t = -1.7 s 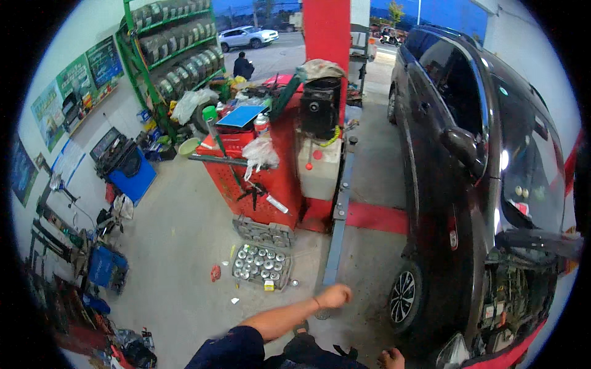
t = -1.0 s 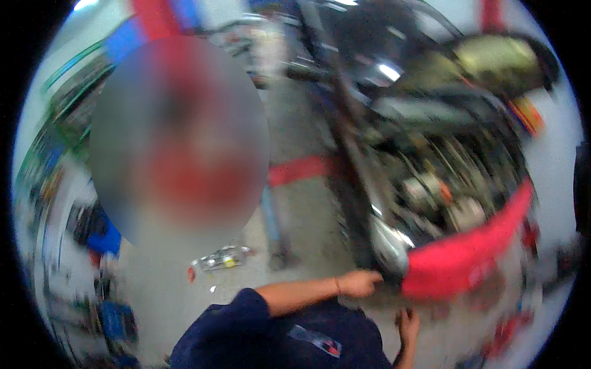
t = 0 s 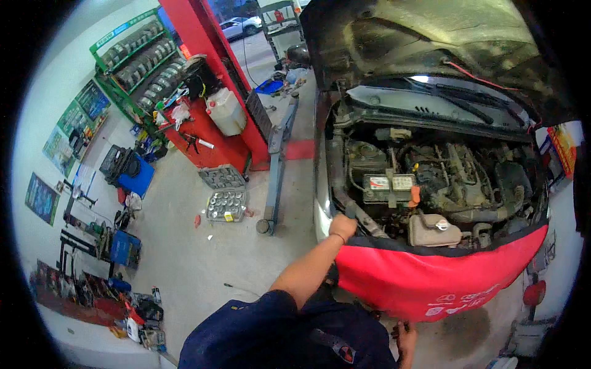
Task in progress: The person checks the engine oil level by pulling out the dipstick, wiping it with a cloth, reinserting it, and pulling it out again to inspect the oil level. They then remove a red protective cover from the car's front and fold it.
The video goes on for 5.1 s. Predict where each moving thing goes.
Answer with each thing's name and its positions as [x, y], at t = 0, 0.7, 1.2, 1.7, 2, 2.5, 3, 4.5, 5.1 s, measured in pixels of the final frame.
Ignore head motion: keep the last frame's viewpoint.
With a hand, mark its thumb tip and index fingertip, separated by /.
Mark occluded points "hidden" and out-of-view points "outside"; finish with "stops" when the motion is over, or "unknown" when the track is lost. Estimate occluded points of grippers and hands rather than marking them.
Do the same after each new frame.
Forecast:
red protective fender cover with car logos: [443, 279] [463, 283] [494, 282] [496, 287] [522, 266] [520, 272] [545, 278] [207, 294] [153, 230]
left hand: [353, 224]/[349, 227] [361, 235]/[360, 237] [338, 321]/[334, 328] outside outside outside outside [166, 302]/[170, 291] [131, 258]/[138, 256]
right hand: [401, 324]/[401, 324] [446, 342]/[446, 338] [510, 240]/[509, 240] [520, 226]/[519, 223] [544, 208]/[544, 211] [542, 198]/[542, 200] unknown

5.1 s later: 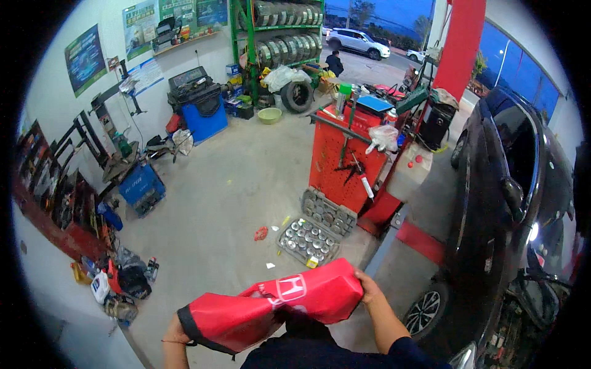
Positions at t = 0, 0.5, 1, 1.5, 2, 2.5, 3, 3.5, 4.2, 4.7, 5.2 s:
red protective fender cover with car logos: [277, 300] [240, 220] [214, 157] [225, 131] [266, 86] [299, 74] [326, 58] [339, 50] [345, 54] [348, 54] [345, 47]
left hand: [196, 310]/[209, 308] [171, 242]/[179, 244] [167, 161]/[168, 162] [188, 131]/[190, 128] [236, 81]/[237, 79] [276, 67]/[276, 66] [301, 46]/[301, 45] [319, 42]/[319, 42] [328, 46]/[329, 48] [328, 43]/[330, 43] [324, 34]/[324, 34]
right hand: [351, 276]/[340, 274] [288, 191]/[291, 184] [264, 143]/[272, 138] [261, 132]/[265, 130] [303, 89]/[307, 88] [327, 82]/[331, 81] [358, 69]/[359, 70] [375, 57]/[376, 60] [367, 62]/[374, 65] [374, 67]/[378, 69] [382, 60]/[383, 61]

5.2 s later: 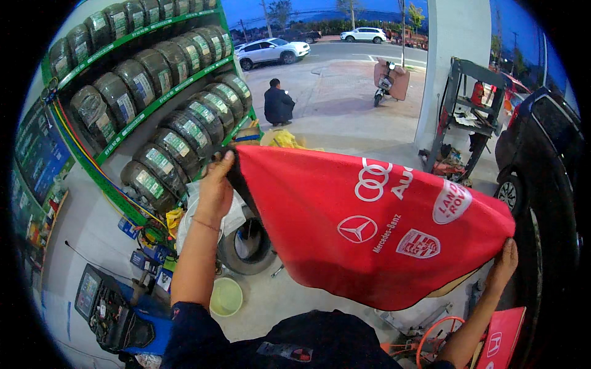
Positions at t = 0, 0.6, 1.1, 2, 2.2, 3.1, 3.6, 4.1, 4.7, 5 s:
red protective fender cover with car logos: [369, 226] [372, 190] [386, 247] [320, 241] [331, 241] [371, 264] [361, 285] [339, 323] [360, 273] [379, 225]
left hand: [226, 153]/[226, 144] [257, 168]/[265, 154] [295, 199]/[302, 195] [280, 187]/[279, 182] [267, 197]/[267, 188] [283, 204]/[287, 205] [283, 243]/[286, 235] [272, 294]/[275, 288] [296, 237]/[297, 235] [289, 174]/[293, 167]
right hand: [511, 240]/[506, 235] [508, 223]/[505, 215] [473, 272]/[476, 265] [408, 282]/[404, 282] [443, 264]/[441, 267] [487, 260]/[488, 259] [454, 311]/[458, 306] [430, 349]/[432, 347] [443, 315]/[448, 314] [497, 284]/[503, 282]

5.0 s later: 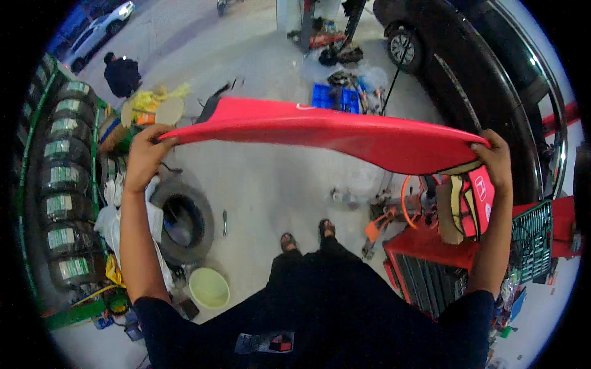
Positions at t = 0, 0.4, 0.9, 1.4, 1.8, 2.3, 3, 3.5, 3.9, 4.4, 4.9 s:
red protective fender cover with car logos: [328, 131] [341, 118] [370, 96] [336, 143] [374, 160] [426, 138] [498, 197] [459, 168] [431, 120] [441, 120] [473, 126]
left hand: [169, 138]/[169, 127] [109, 88]/[124, 78] [118, 65]/[142, 62] [118, 115]/[132, 98] [359, 62]/[367, 56] [387, 32]/[385, 6] [459, 212]/[491, 195] [404, 204]/[422, 194] [400, 171]/[411, 172] [386, 148]/[402, 124] [413, 147]/[414, 142]
right hand: [477, 144]/[481, 141] [536, 150]/[528, 137] [546, 136]/[535, 126] [510, 167]/[505, 161] [416, 76]/[409, 57] [497, 52]/[493, 37] [490, 143]/[484, 135] [487, 140]/[483, 138] [479, 142]/[477, 142] [500, 106]/[494, 106] [532, 116]/[530, 119]

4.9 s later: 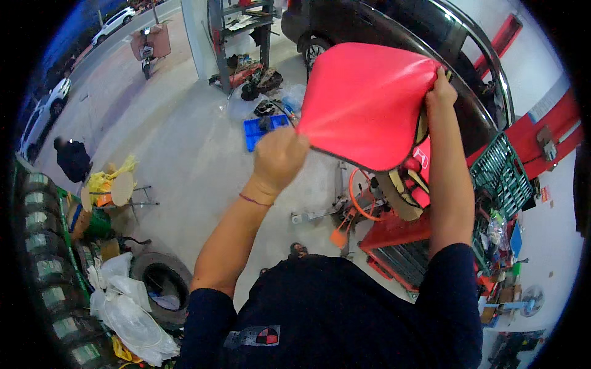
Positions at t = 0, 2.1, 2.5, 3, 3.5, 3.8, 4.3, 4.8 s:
red protective fender cover with car logos: [368, 103] [436, 144] [437, 140] [450, 141] [436, 131] [401, 127] [392, 155] [396, 154]
left hand: [306, 152]/[303, 148] [408, 138]/[410, 126] [414, 118]/[417, 113] [429, 127]/[440, 114] [432, 97]/[430, 88] [368, 100]/[365, 94] [332, 134]/[336, 139] [329, 144]/[333, 146]
right hand: [436, 62]/[436, 66] [442, 161]/[445, 152] [460, 136]/[465, 130] [439, 141]/[451, 132] [413, 170]/[413, 158] [423, 135]/[428, 127] [405, 167]/[406, 157] [454, 200]/[455, 203]

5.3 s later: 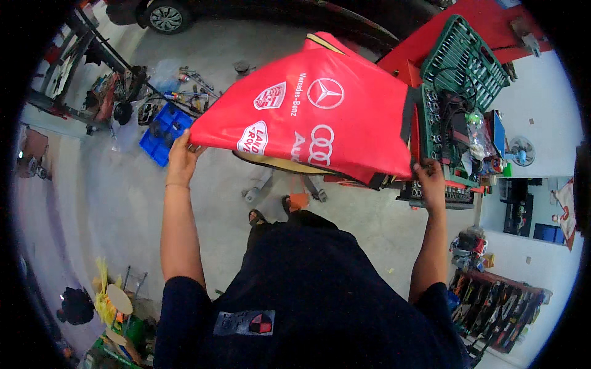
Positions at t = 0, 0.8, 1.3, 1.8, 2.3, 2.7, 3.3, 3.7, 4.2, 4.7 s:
red protective fender cover with car logos: [314, 115] [318, 94] [321, 119] [412, 124] [391, 126] [388, 117] [353, 120] [340, 113] [345, 117] [345, 117]
left hand: [187, 132]/[193, 131] [220, 87]/[224, 78] [220, 127]/[212, 117] [354, 156]/[383, 139] [312, 112]/[307, 96] [289, 96]/[279, 93] [306, 110]/[283, 113] [307, 106]/[286, 108] [256, 251]/[250, 251] [257, 260]/[257, 262]
right hand: [418, 166]/[425, 161] [405, 158]/[406, 149] [372, 113]/[387, 96] [348, 104]/[357, 84] [392, 171]/[397, 160] [405, 132]/[424, 120] [355, 77]/[361, 59] [350, 63]/[355, 55] [341, 76]/[343, 62] [346, 80]/[349, 62]

